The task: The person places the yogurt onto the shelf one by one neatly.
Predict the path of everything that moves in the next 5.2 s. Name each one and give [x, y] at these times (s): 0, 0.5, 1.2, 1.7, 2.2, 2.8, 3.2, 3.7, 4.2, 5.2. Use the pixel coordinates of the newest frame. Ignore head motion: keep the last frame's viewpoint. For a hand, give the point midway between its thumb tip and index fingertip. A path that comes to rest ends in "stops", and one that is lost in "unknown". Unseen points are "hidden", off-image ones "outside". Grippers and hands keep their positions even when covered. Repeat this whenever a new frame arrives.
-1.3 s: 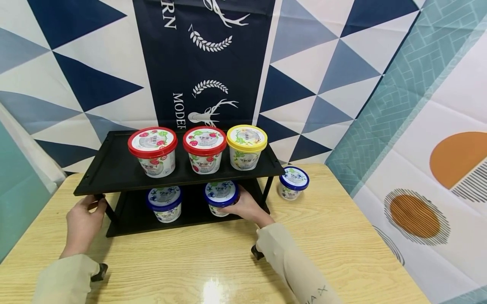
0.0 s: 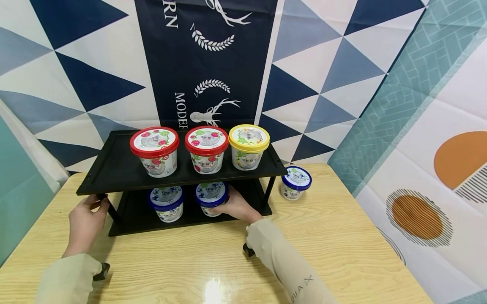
right hand: [221, 195] [220, 194] [220, 193] [218, 194] [217, 194] [217, 195] [217, 196] [222, 194] [237, 194] [283, 195]

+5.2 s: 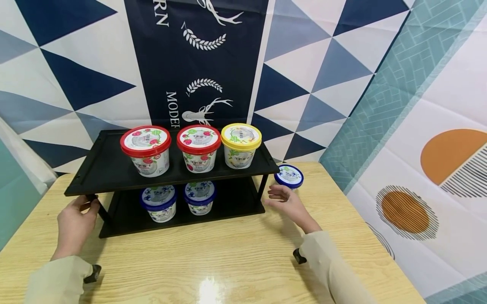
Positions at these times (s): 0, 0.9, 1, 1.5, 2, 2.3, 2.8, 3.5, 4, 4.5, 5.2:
right hand: [276, 193] [309, 192] [309, 191] [306, 188] [303, 187] [302, 187] [297, 186] [297, 184] stops

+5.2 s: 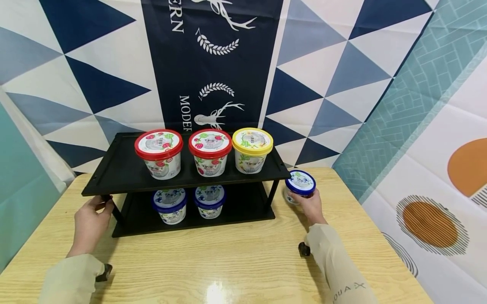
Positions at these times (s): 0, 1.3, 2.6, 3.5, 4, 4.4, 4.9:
blue-lidded yogurt cup: [299, 187] [299, 189] [301, 196] [296, 200] [290, 201] [283, 202] [273, 201]
right hand: [309, 188] [311, 189] [313, 197] [306, 202] [300, 202] [293, 203] [283, 201]

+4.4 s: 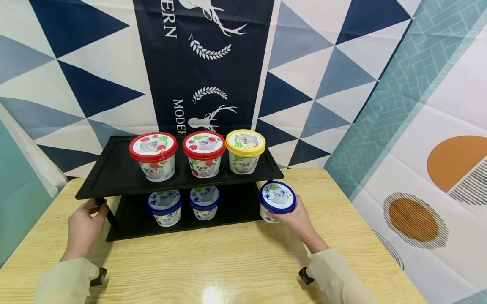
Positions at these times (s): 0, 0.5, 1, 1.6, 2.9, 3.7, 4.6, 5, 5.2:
blue-lidded yogurt cup: [276, 202] [266, 201] [258, 199] [254, 197] [246, 198] [245, 197] stops
right hand: [286, 202] [276, 200] [267, 198] [263, 196] [256, 196] [254, 194] [251, 194] stops

